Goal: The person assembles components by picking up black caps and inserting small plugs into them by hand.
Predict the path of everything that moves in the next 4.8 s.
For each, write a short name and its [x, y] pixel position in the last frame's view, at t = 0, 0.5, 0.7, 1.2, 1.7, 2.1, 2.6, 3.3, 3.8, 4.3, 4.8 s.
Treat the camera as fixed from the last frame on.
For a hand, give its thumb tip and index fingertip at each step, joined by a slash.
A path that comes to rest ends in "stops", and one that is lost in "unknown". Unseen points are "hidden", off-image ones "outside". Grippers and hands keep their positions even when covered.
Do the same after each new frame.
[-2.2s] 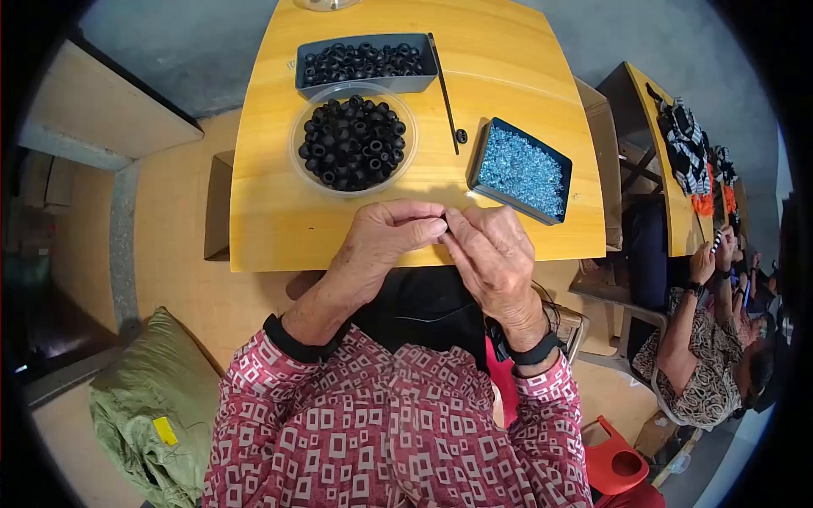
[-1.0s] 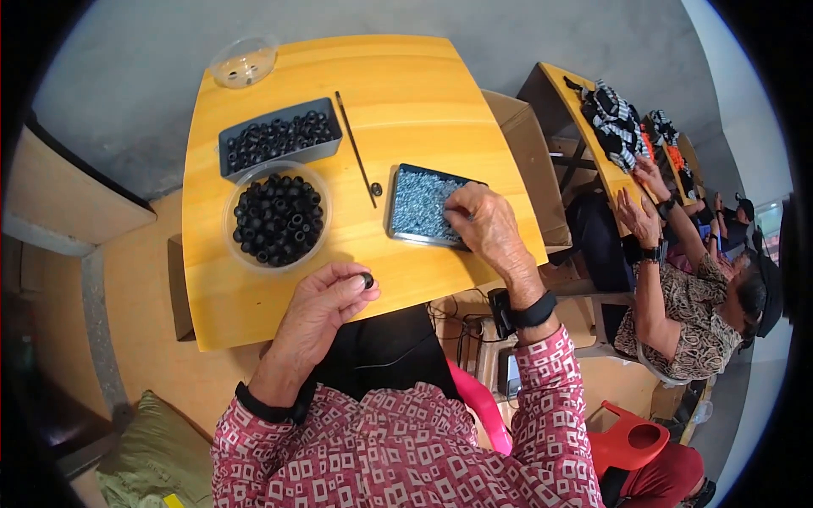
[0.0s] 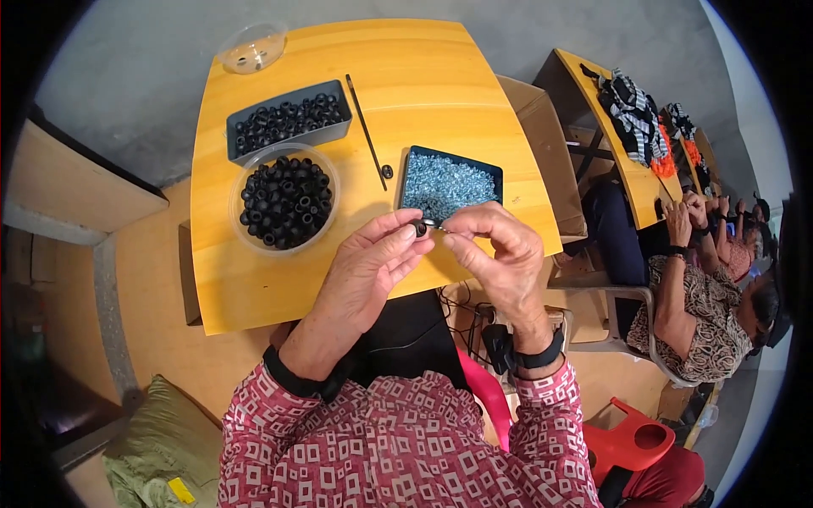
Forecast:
black round cap: [418, 229] [435, 236] [437, 239] [431, 243] [427, 251] [401, 261] [368, 273] [335, 278] [328, 274] [325, 274] [330, 279]
small silvery-blue spring: [431, 224] hidden hidden hidden [431, 251] hidden hidden hidden hidden hidden hidden
left hand: [406, 229]/[415, 217] [420, 237]/[428, 227] [423, 240]/[431, 231] [415, 249]/[423, 239] [411, 251]/[420, 244] [408, 257]/[414, 249] [353, 276]/[367, 263] [324, 280]/[334, 271] [317, 273]/[327, 264] [315, 276]/[325, 267] [317, 281]/[329, 271]
right hand: [452, 241]/[452, 230] [449, 251]/[453, 240] [445, 252]/[454, 242] [438, 259]/[444, 256] [453, 254]/[460, 243] [430, 270]/[431, 251] [394, 254]/[384, 227] [333, 185]/[321, 174] [293, 201]/[284, 192] [326, 149]/[324, 144] [288, 191]/[279, 177]

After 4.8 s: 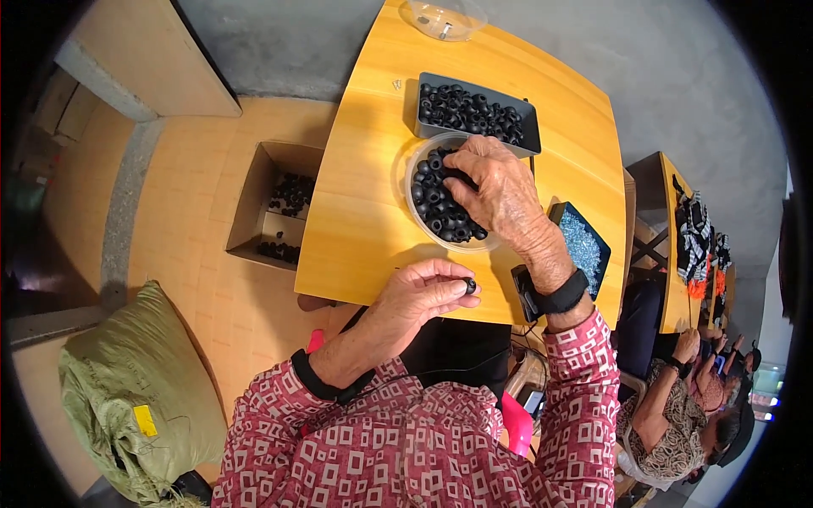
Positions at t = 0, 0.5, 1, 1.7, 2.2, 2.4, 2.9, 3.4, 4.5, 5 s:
black round cap: [469, 286] [469, 285] [468, 286] [480, 284] [526, 301] [538, 308] [550, 316] [555, 320] [552, 325] [545, 323]
small silvery-blue spring: hidden hidden hidden hidden [528, 300] [540, 307] [553, 316] hidden hidden hidden
small black plug: hidden hidden hidden [510, 237] [553, 291] [558, 304] [564, 314] [565, 325] [561, 327] [551, 327]
left hand: [458, 284]/[467, 277] [459, 284]/[468, 277] [458, 283]/[468, 276] [470, 283]/[476, 275] [516, 303]/[526, 288] [527, 310]/[536, 297] [543, 318]/[548, 305] [547, 321]/[550, 309] [544, 327]/[548, 318] [536, 323]/[541, 315]
right hand: [457, 183]/[456, 165] [453, 181]/[454, 166] [451, 185]/[447, 168] [511, 245]/[512, 227] [550, 302]/[562, 285] [553, 313]/[565, 299] [557, 324]/[571, 308] [556, 335]/[574, 322] [555, 337]/[572, 324] [539, 339]/[557, 322]

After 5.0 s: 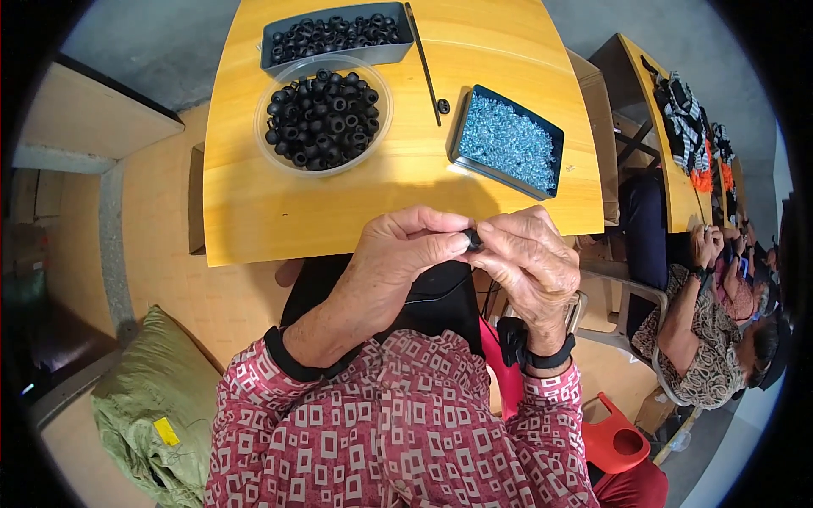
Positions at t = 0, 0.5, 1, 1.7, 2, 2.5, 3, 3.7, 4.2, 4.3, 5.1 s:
small black plug: [479, 243] [483, 239] [484, 243] [485, 249] hidden hidden hidden [499, 248] [503, 243] [503, 242] hidden
left hand: [455, 241]/[464, 229] [458, 236]/[467, 228] [462, 241]/[472, 237] [470, 252]/[475, 229] [466, 252]/[473, 236] [465, 247]/[473, 237] [467, 253]/[473, 234] [475, 250]/[484, 231] [476, 248]/[486, 229] [475, 250]/[485, 231] [464, 238]/[471, 229]
right hand: [470, 261]/[481, 233] [470, 252]/[487, 225] [469, 260]/[480, 230] [483, 259]/[497, 234] [481, 259]/[493, 235] [476, 267]/[487, 233] [481, 267]/[495, 239] [503, 256]/[508, 244] [506, 256]/[513, 245] [506, 257]/[513, 248] [477, 256]/[493, 226]

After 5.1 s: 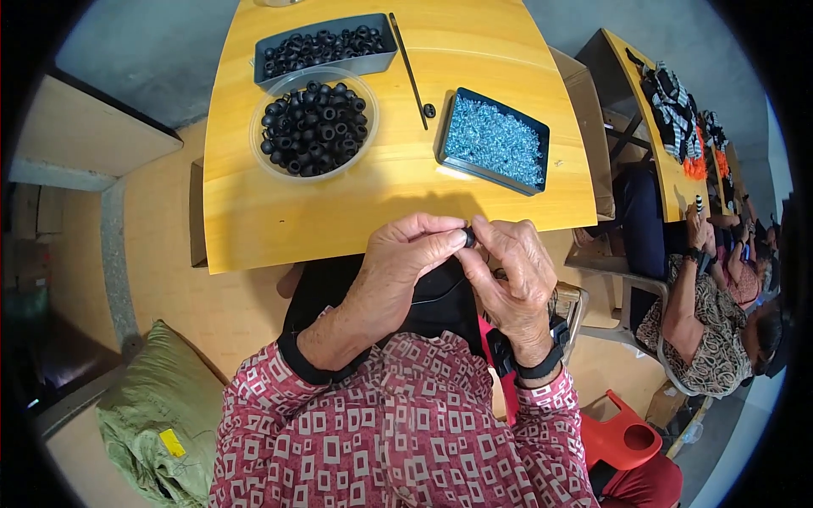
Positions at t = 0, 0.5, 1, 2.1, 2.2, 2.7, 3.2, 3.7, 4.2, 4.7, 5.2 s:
black round cap: [467, 237] [461, 253] [470, 251] [471, 254] [467, 254] [468, 257] [467, 258] [472, 257] [469, 248] [463, 251] [471, 254]
small black plug: hidden hidden hidden [487, 252] [481, 252] [476, 258] [475, 252] [475, 245] [474, 238] [469, 240] [480, 247]
left hand: [453, 236]/[460, 227] [455, 243]/[464, 241] [456, 257]/[467, 244] [460, 267]/[470, 228] [461, 268]/[467, 230] [460, 264]/[464, 224] [461, 264]/[464, 226] [460, 262]/[469, 246] [460, 242]/[466, 220] [456, 244]/[461, 208] [459, 247]/[469, 212]
right hand: [467, 253]/[479, 222] [460, 262]/[472, 235] [477, 265]/[480, 239] [493, 264]/[497, 249] [493, 264]/[493, 246] [473, 276]/[481, 244] [467, 269]/[478, 248] [471, 269]/[484, 251] [469, 260]/[480, 217] [465, 262]/[477, 218] [472, 256]/[486, 235]

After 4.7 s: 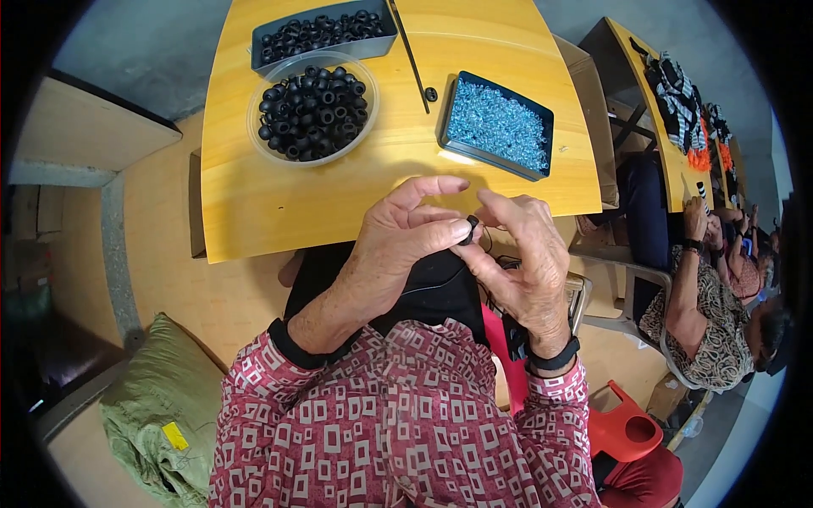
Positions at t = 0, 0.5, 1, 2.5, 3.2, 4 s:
black round cap: [466, 234] [475, 237] [480, 240] [475, 253] [485, 264] [473, 252]
small black plug: [473, 222] [484, 230] [485, 231] [485, 246] hidden hidden
left hand: [459, 227]/[464, 190] [462, 229]/[472, 195] [469, 242]/[477, 243] [467, 260]/[475, 249] [474, 265]/[482, 257] [463, 254]/[470, 246]
right hand: [468, 246]/[481, 199] [476, 239]/[490, 217] [479, 245]/[494, 229] [494, 262]/[501, 255] [485, 271]/[500, 256] [476, 258]/[486, 247]

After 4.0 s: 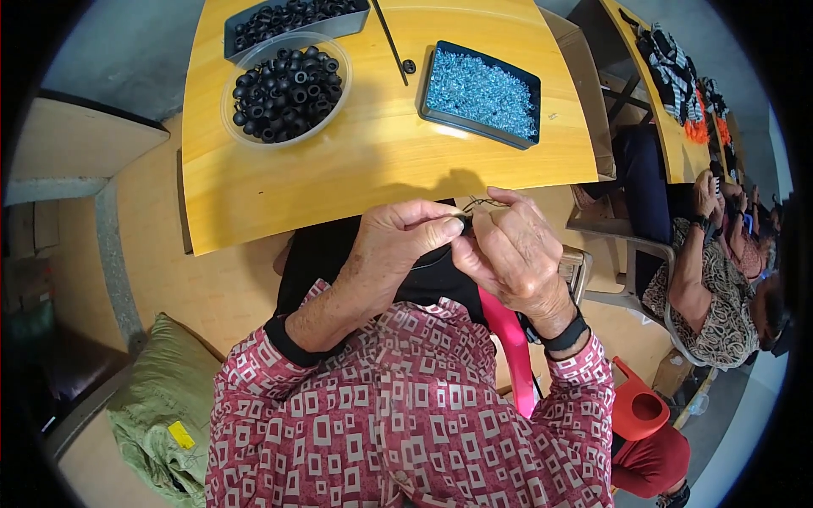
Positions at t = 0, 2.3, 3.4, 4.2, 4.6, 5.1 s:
black round cap: hidden hidden hidden [333, 71] [308, 160] [338, 176]
left hand: [453, 228]/[461, 219] [185, 190]/[193, 193] [237, 182]/[243, 159] [316, 164]/[327, 151] [297, 163]/[317, 142] [327, 184]/[343, 164]

